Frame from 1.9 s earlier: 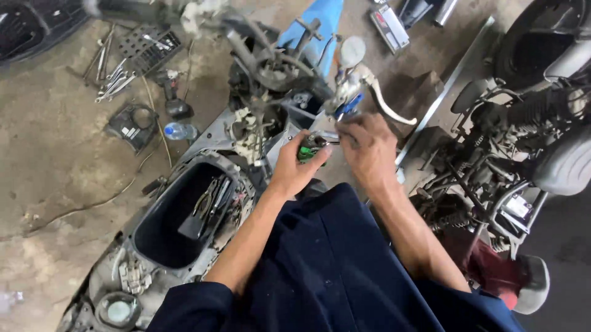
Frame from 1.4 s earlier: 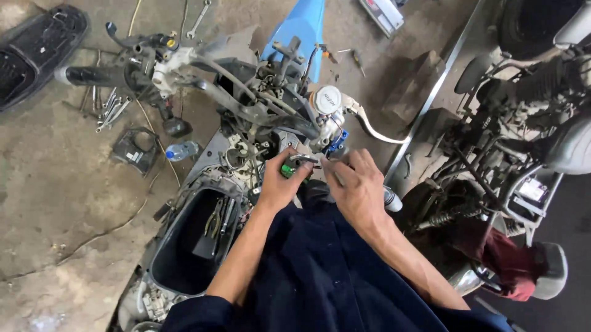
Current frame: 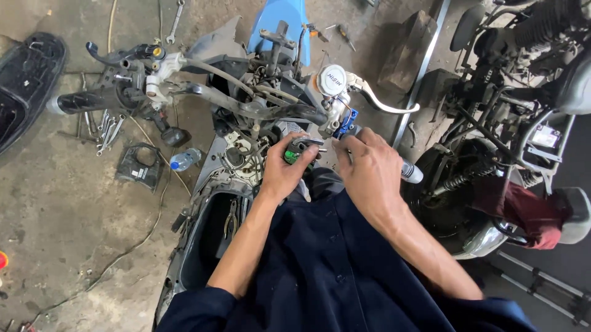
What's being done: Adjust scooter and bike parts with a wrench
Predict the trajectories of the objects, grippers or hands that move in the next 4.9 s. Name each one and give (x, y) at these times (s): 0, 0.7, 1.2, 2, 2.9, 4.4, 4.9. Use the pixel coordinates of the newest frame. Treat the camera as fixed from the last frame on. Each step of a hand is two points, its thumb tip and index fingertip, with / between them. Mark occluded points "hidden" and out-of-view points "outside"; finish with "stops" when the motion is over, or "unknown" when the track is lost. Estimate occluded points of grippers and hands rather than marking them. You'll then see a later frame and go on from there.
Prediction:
hex key set in green holder: (297, 151) (299, 147) (310, 153) (322, 157) (329, 164) (313, 157) (318, 156)
long hex key: (344, 149) (344, 148) (356, 150) (351, 161) (378, 146) hidden hidden
left hand: (318, 149)/(315, 144) (311, 141)/(313, 136) (295, 137)/(301, 127) (311, 141)/(311, 127) (300, 147)/(335, 133) (290, 144)/(328, 126) (291, 149)/(328, 129)
right hand: (338, 148)/(343, 154) (335, 147)/(341, 148) (345, 148)/(350, 146) (349, 157)/(337, 156) (420, 127)/(412, 121) (325, 175)/(323, 171) (327, 171)/(328, 159)

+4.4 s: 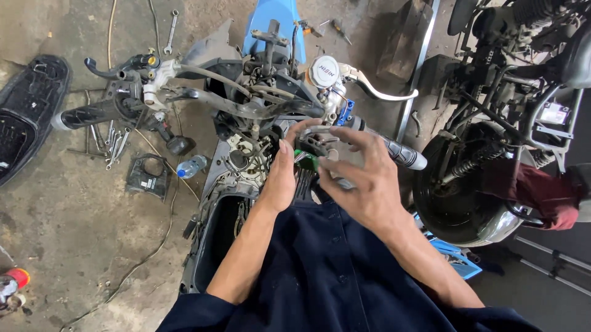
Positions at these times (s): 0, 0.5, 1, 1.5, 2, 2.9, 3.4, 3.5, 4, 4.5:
hex key set in green holder: (309, 151) (314, 150) (315, 151) (320, 157) (316, 155) (319, 169) (299, 165) (298, 165) (299, 157) (296, 154)
thin hex key: hidden hidden hidden hidden hidden (376, 138) (355, 141) (351, 141) (344, 139) (344, 141)
left hand: (285, 140)/(322, 120) (286, 144)/(323, 122) (306, 154)/(325, 128) (303, 156)/(330, 135) (321, 155)/(320, 134) (298, 155)/(325, 148) (332, 175)/(310, 153) (329, 169)/(308, 156) (325, 154)/(299, 136) (319, 151)/(312, 147)
right hand: (323, 168)/(321, 164) (325, 164)/(326, 153) (332, 168)/(331, 162) (333, 171)/(334, 165) (334, 164)/(338, 160) (409, 131)/(393, 130) (344, 137)/(345, 138) (340, 139)/(346, 133) (348, 144)/(349, 145) (340, 143)/(341, 141)

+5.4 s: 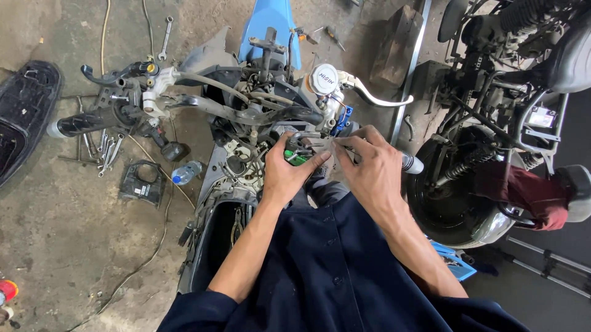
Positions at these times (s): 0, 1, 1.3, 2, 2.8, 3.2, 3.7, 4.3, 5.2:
hex key set in green holder: (298, 151) (296, 152) (290, 151) (318, 173) (311, 171) (307, 168) (323, 183) (324, 187) (315, 170)
thin hex key: (344, 148) (344, 142) (350, 149) (346, 157) (329, 173) (315, 183) (351, 167) (343, 168) hidden
left hand: (328, 153)/(305, 143) (316, 147)/(304, 142) (301, 147)/(300, 145) (307, 168)/(311, 118) (298, 157)/(305, 116) (296, 158)/(305, 117) (308, 165)/(327, 128) (310, 167)/(330, 134) (306, 146)/(328, 122)
right hand: (337, 147)/(337, 144) (340, 145)/(346, 144) (340, 147)/(342, 145) (368, 137)/(367, 129) (335, 162)/(331, 156) (319, 181)/(311, 175) (375, 145)/(372, 135) (366, 151)/(363, 145) (314, 184)/(319, 177)

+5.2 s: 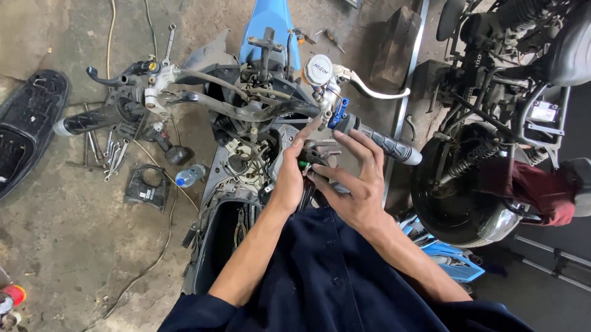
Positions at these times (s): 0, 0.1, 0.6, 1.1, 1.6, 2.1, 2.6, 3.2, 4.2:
hex key set in green holder: (311, 160) (309, 161) (322, 165) (310, 160) (294, 149) (294, 146) (294, 144) (297, 138) (301, 134)
silver hex key: hidden hidden (360, 136) (346, 136) (339, 137) (334, 135) (334, 134) (344, 137) (347, 136)
left hand: (302, 136)/(323, 112) (295, 136)/(319, 117) (337, 161)/(342, 141) (307, 152)/(311, 138) (315, 144)/(303, 149) (324, 140)/(307, 137) (324, 137)/(308, 136) (326, 130)/(311, 133) (332, 123)/(317, 127)
right hand: (311, 174)/(315, 167) (317, 170)/(319, 166) (386, 117)/(380, 117) (340, 133)/(335, 132) (334, 138)/(338, 135) (335, 136)/(337, 137) (334, 135)/(336, 136) (333, 135)/(354, 137) (337, 138)/(359, 138)

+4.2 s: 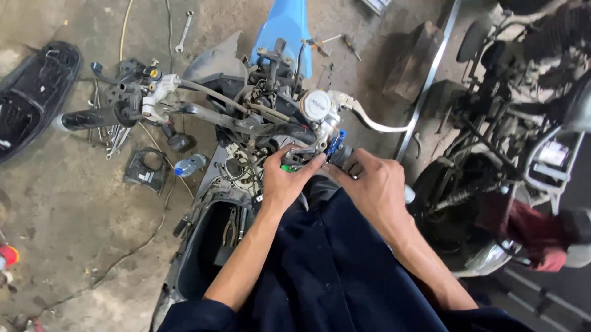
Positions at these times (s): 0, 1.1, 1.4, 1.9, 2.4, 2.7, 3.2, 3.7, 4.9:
hex key set in green holder: (294, 161) (299, 162) (298, 163) (297, 164) (296, 165) (296, 165) (296, 167) (292, 174) (293, 167)
silver hex key: (340, 170) (351, 172) (346, 167) (352, 168) (349, 176) (343, 173) (342, 175) (340, 174) (337, 174)
left hand: (326, 156)/(311, 157) (331, 155)/(316, 156) (326, 154)/(316, 158) (316, 160)/(307, 159) (319, 161)/(306, 162) (324, 155)/(313, 158) (316, 160)/(304, 161) (316, 169)/(303, 165) (318, 164)/(305, 163)
right hand: (329, 171)/(351, 173) (357, 175)/(349, 171) (346, 169)/(334, 168) (343, 165)/(334, 165) (366, 184)/(362, 180) (359, 182)/(356, 181) (362, 183)/(357, 179) (348, 182)/(350, 179) (345, 185)/(349, 183)

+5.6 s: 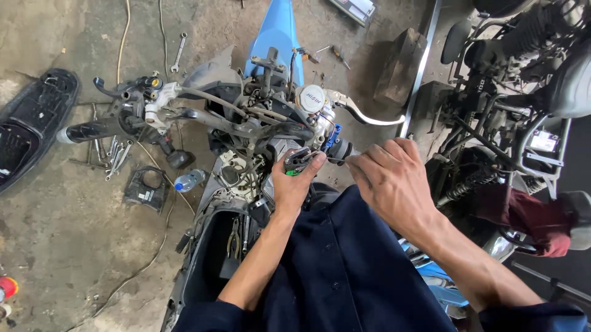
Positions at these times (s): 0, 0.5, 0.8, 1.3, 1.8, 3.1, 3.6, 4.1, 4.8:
hex key set in green holder: (296, 163) (298, 166) (300, 166) (301, 160) (297, 162) (296, 163) (295, 173) (288, 186) (294, 186)
left hand: (323, 155)/(310, 156) (328, 158)/(314, 162) (324, 157)/(309, 160) (320, 150)/(310, 153) (315, 153)/(307, 156) (313, 156)/(305, 157) (319, 163)/(309, 159) (309, 178)/(298, 177) (316, 175)/(297, 169)
right hand: (350, 164)/(353, 165) (346, 161)/(356, 172) (347, 165)/(347, 166) (349, 167)/(329, 157) (344, 169)/(329, 156) (340, 173)/(325, 156) (348, 178)/(328, 159) (348, 180)/(328, 160) (333, 191)/(319, 177)

